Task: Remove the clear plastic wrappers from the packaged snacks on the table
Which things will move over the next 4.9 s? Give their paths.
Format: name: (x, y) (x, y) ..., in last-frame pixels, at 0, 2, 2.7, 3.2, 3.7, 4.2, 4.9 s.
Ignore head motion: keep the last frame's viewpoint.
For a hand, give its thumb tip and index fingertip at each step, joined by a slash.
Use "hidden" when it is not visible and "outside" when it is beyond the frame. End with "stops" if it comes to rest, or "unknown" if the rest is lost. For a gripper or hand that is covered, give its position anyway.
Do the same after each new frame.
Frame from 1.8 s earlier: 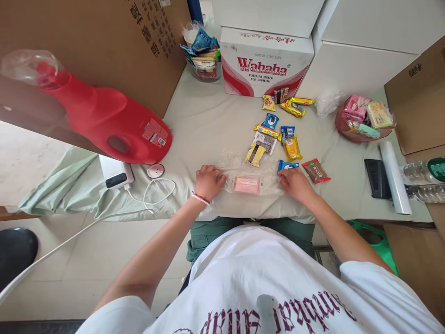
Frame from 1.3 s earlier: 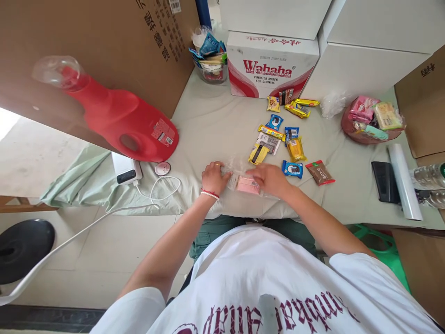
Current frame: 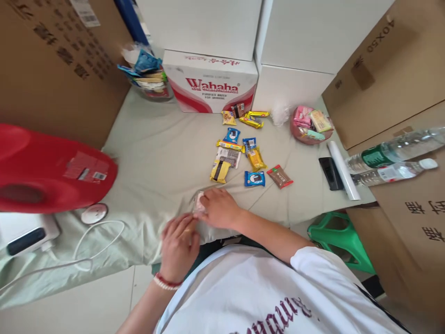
pink snack packet: (200, 202) (307, 123) stops
clear plastic wrap sheet: (198, 203) (309, 124) stops
clear plastic bowl: (154, 87) (159, 110) (151, 129) stops
bunch of light blue snack packets: (143, 63) (140, 96) (197, 166) (191, 165) stops
crumpled wad of plastic wrap: (280, 114) (280, 114) (280, 114) (281, 113) (271, 126) (274, 119) (274, 119)
clear plastic wrap sheet: hidden hidden hidden hidden hidden (247, 190) (231, 204)
left hand: (195, 228)/(203, 220) (172, 136)/(164, 120) (188, 155)/(188, 150) (169, 191)/(155, 187) (215, 182)/(213, 180) (232, 181)/(228, 182) (208, 209)/(199, 215)
right hand: (200, 209)/(202, 203) (328, 191)/(319, 186) (295, 156)/(289, 156) (289, 124)/(289, 119) (274, 136)/(273, 138) (272, 192)/(269, 196) (250, 187)/(255, 184)

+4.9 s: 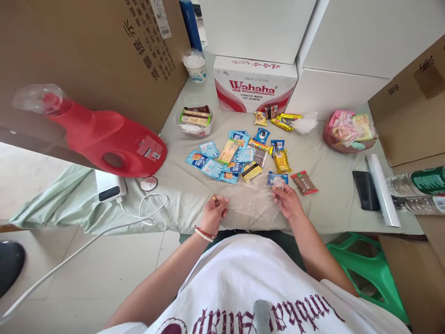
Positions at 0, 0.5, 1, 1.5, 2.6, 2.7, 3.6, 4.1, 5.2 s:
clear plastic wrap sheet: (252, 199) (259, 215) (255, 208) (276, 175) (298, 193) (295, 187) (250, 204) (256, 199) (269, 208)
left hand: (231, 199)/(222, 203) (257, 193)/(251, 196) (225, 182)/(222, 188) (237, 198)/(245, 196) (287, 212)/(285, 200) (295, 207)/(289, 201) (216, 178)/(216, 185) (228, 183)/(218, 179) (239, 210)/(236, 212)
right hand: (272, 187)/(276, 185) (268, 205)/(265, 202) (281, 193)/(286, 197) (286, 194)/(286, 195) (273, 206)/(271, 203) (271, 205)/(269, 203) (291, 210)/(292, 218) (270, 182)/(270, 183) (282, 160)/(287, 155)

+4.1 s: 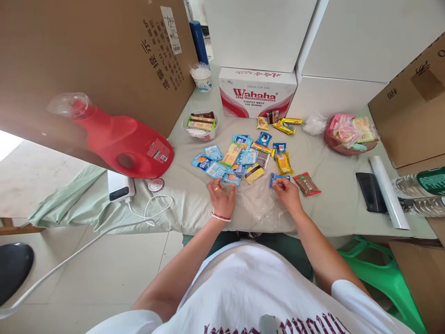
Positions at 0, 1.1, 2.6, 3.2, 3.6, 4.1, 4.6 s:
clear plastic wrap sheet: (259, 199) (272, 209) (263, 201) (264, 200) (252, 197) (264, 197) (260, 196)
yellow snack packet: (284, 163) (284, 157) (261, 198) (261, 198) (254, 195) (265, 194) (260, 192)
left hand: (231, 183)/(221, 180) (242, 211)/(239, 213) (231, 186)/(226, 196) (236, 185)/(227, 179) (236, 188)/(234, 189) (259, 200)/(263, 195) (259, 205)/(265, 198)
right hand: (272, 183)/(272, 184) (283, 162)/(288, 157) (275, 195)/(274, 185) (265, 175)/(268, 159) (259, 196)/(251, 196) (266, 203)/(259, 200) (271, 190)/(269, 188)

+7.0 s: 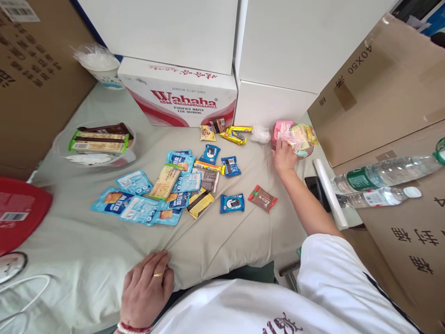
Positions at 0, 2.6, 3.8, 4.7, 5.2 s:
clear plastic bowl: (96, 149) (96, 149) (96, 149) (114, 161) (197, 133)
crumpled wad of plastic wrap: (261, 134) (250, 151) (267, 139) stops
red bowl of wrapped snacks: (293, 140) (313, 109) stops
clear plastic wrap sheet: hidden hidden (205, 237) (252, 236) (252, 235)
left hand: (164, 263)/(171, 254) (164, 268)/(166, 264) (196, 239)/(202, 233) (135, 177)/(131, 179) (187, 128)/(185, 131)
right hand: (272, 149)/(275, 141) (252, 153)/(254, 146) (237, 180)/(240, 168) (266, 230)/(266, 227) (267, 230)/(266, 227)

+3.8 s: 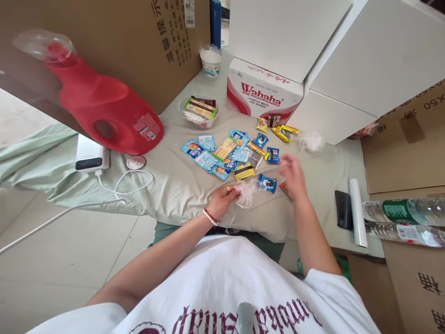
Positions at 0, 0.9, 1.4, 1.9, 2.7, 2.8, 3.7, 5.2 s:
clear plastic bowl: (199, 112) (205, 122) (260, 121) (259, 151) (303, 204) (298, 196) (338, 166) (332, 156)
bunch of light blue snack packets: (217, 153) (217, 153) (217, 153) (217, 153) (220, 159) (226, 159) (231, 150) (231, 150)
clear plastic wrap sheet: (245, 193) (275, 213) (274, 213) (288, 219) hidden hidden hidden (252, 205)
brown snack packet with red ends: (285, 188) (285, 188) (285, 188) (285, 188) (285, 188) (281, 178) hidden hidden
left hand: (242, 189)/(242, 191) (213, 137)/(211, 137) (255, 115)/(254, 116) (238, 149)/(237, 155) (230, 190)/(221, 158) (242, 194)/(237, 162) (244, 198)/(251, 185) (248, 200)/(242, 195)
right hand: (280, 163)/(284, 156) (289, 211)/(287, 212) (289, 213)/(286, 213) (295, 211)/(295, 210) (308, 223)/(302, 223) (300, 214)/(295, 214) (325, 182)/(325, 179) (270, 200)/(272, 198)

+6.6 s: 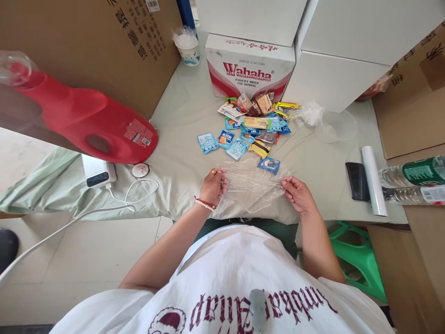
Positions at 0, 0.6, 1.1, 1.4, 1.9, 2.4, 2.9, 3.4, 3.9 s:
clear plastic wrap sheet: (253, 186) (243, 183) (245, 188) (251, 190) (291, 193) (294, 184) (231, 182) (247, 185) (241, 184)
left hand: (224, 169)/(224, 172) (208, 157)/(217, 171) (219, 174)/(217, 182) (221, 182)/(219, 180) (256, 171)/(253, 179) (293, 184)/(280, 166) (206, 182)/(196, 185) (223, 202)/(228, 179) (221, 214)/(229, 178)
right hand: (282, 181)/(284, 183) (276, 182)/(276, 186) (277, 185)/(277, 189) (278, 191)/(278, 195) (275, 192)/(273, 194) unknown

